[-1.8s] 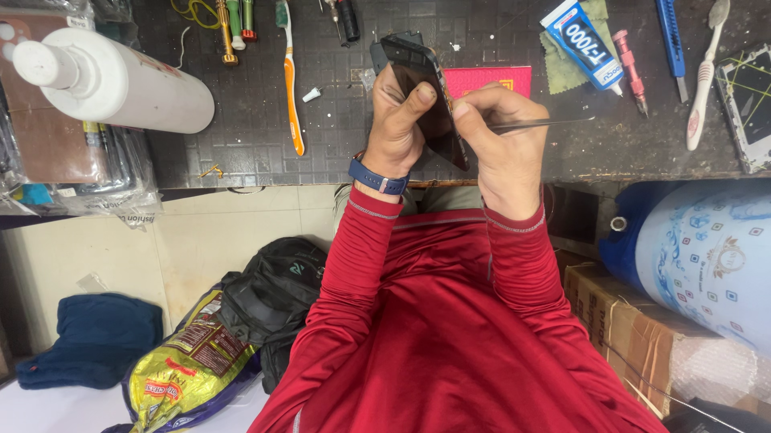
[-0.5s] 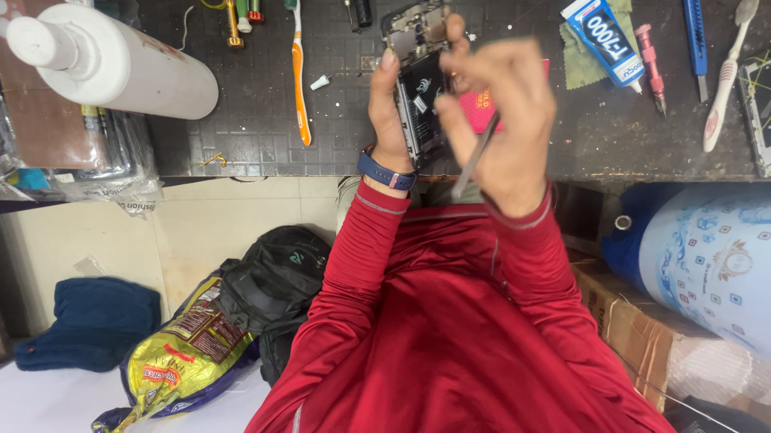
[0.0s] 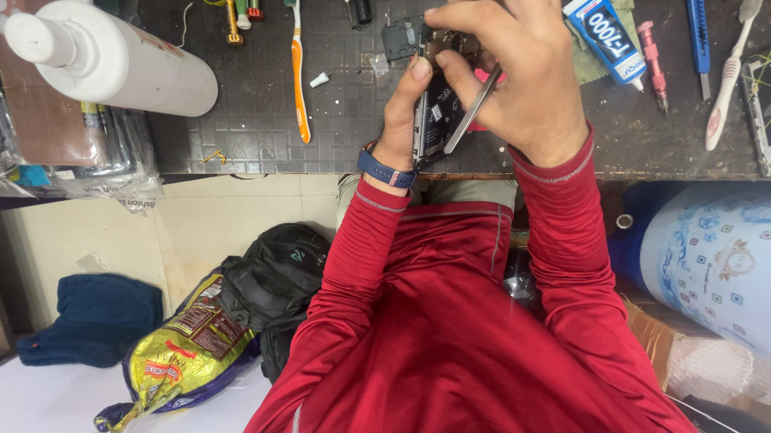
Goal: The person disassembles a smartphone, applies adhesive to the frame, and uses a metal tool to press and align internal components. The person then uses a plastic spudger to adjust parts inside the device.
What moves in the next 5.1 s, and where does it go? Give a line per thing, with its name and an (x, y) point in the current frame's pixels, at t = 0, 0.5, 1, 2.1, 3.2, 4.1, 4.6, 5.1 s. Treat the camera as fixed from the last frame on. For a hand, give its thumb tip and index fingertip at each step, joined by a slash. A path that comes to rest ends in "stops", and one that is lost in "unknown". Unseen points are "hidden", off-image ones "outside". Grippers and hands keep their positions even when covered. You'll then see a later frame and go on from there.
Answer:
opened black smartphone: (441, 94) (457, 86) (460, 106) (448, 165) (462, 166) (464, 163) (447, 134) (471, 144)
flat metal tweezers: (475, 108) (561, 86) (530, 116) (543, 185) (588, 156) (564, 155) (530, 142) (584, 183)
left hand: (420, 63)/(462, 56) (475, 72)/(476, 27) (492, 97)/(478, 47) (454, 138)/(491, 122) (453, 124)/(496, 117) (446, 123)/(482, 116) (409, 103)/(462, 60) (340, 125)/(475, 39)
right hand: (454, 53)/(447, 23) (507, 61)/(529, 25) (490, 89)/(526, 46) (476, 151)/(523, 106) (515, 117)/(523, 53) (478, 142)/(508, 80) (475, 144)/(517, 96) (521, 170)/(495, 156)

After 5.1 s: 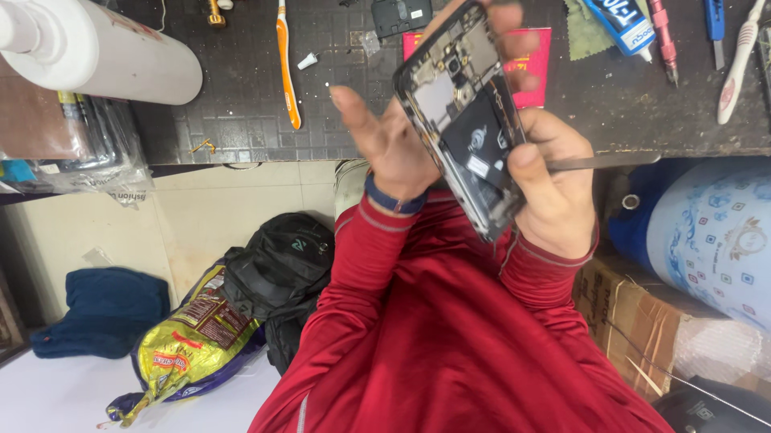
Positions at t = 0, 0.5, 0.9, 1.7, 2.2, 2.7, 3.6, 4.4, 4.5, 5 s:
opened black smartphone: (467, 125) (460, 174) (458, 167) (479, 150) (482, 156) (480, 161) (475, 152) (475, 103) stops
flat metal tweezers: (588, 162) (576, 150) (564, 173) (643, 172) (662, 174) (664, 175) (644, 164) (616, 115) (616, 115) (614, 121)
left hand: (329, 109)/(470, 11) (410, 165)/(438, 135) (409, 151)/(425, 132) (453, 160)/(443, 114) (458, 172)/(451, 123) (453, 178)/(451, 130) (450, 166)/(444, 121) (454, 113)/(448, 75) (455, 114)/(449, 76) (452, 120)/(448, 81)
right hand: (521, 151)/(494, 137) (528, 165)/(490, 164) (520, 168)/(485, 152) (517, 157)/(520, 144) (521, 160)/(525, 145) (518, 169)/(522, 151) (512, 160)/(516, 154) (508, 111)/(515, 106) (508, 113)/(515, 108) (506, 120)/(512, 115)

